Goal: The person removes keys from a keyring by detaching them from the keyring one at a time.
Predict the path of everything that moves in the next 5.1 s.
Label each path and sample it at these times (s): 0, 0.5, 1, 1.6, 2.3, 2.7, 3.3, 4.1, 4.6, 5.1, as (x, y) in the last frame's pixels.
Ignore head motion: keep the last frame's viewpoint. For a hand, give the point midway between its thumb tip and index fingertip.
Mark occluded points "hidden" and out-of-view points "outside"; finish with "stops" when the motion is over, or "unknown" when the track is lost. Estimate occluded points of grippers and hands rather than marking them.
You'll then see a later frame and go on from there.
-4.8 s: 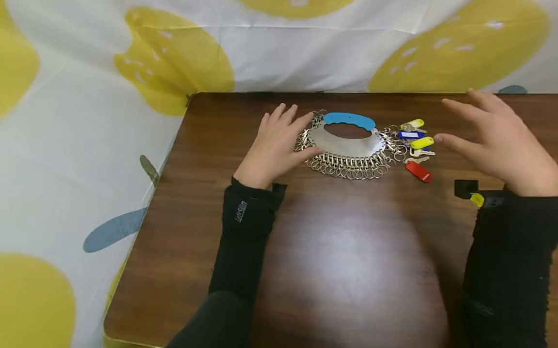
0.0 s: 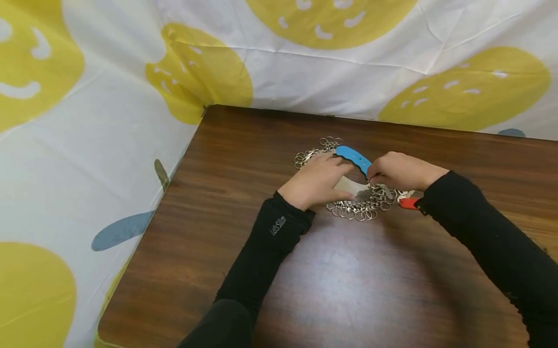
metal key organizer with blue handle, rings and tagged keys: (345, 182) (336, 185) stops
left hand: (345, 182) (346, 188) (343, 196) (340, 197) (345, 191) (342, 190) (344, 190) (344, 194) stops
right hand: (359, 185) (351, 191) (346, 195) (348, 190) (350, 187) (351, 187) (353, 190) (351, 191) (350, 189) (353, 195)

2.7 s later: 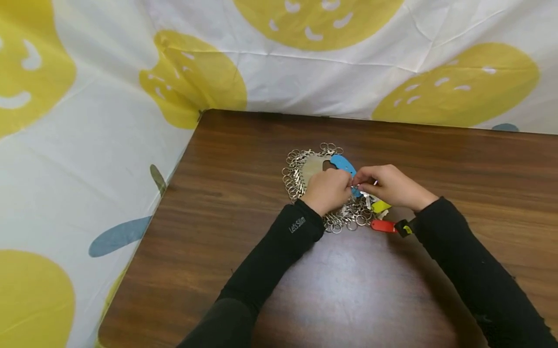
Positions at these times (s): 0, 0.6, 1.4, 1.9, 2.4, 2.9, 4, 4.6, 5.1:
key with yellow tag: (367, 198) (367, 200) (366, 201) (366, 202) hidden hidden (371, 188) stops
left hand: (337, 190) (339, 190) (339, 193) (333, 194) (337, 195) (345, 194) (350, 195) (347, 192) (347, 190)

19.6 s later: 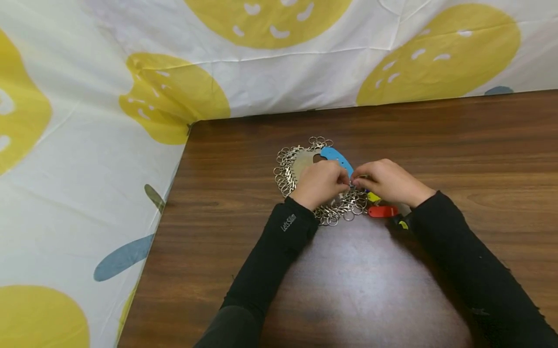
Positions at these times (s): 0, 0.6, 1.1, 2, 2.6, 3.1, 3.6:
key with yellow tag: hidden hidden hidden hidden hidden (364, 177) (393, 160)
right hand: (343, 182) (343, 181) (343, 182) (343, 182) (347, 181) (353, 177) (376, 163)

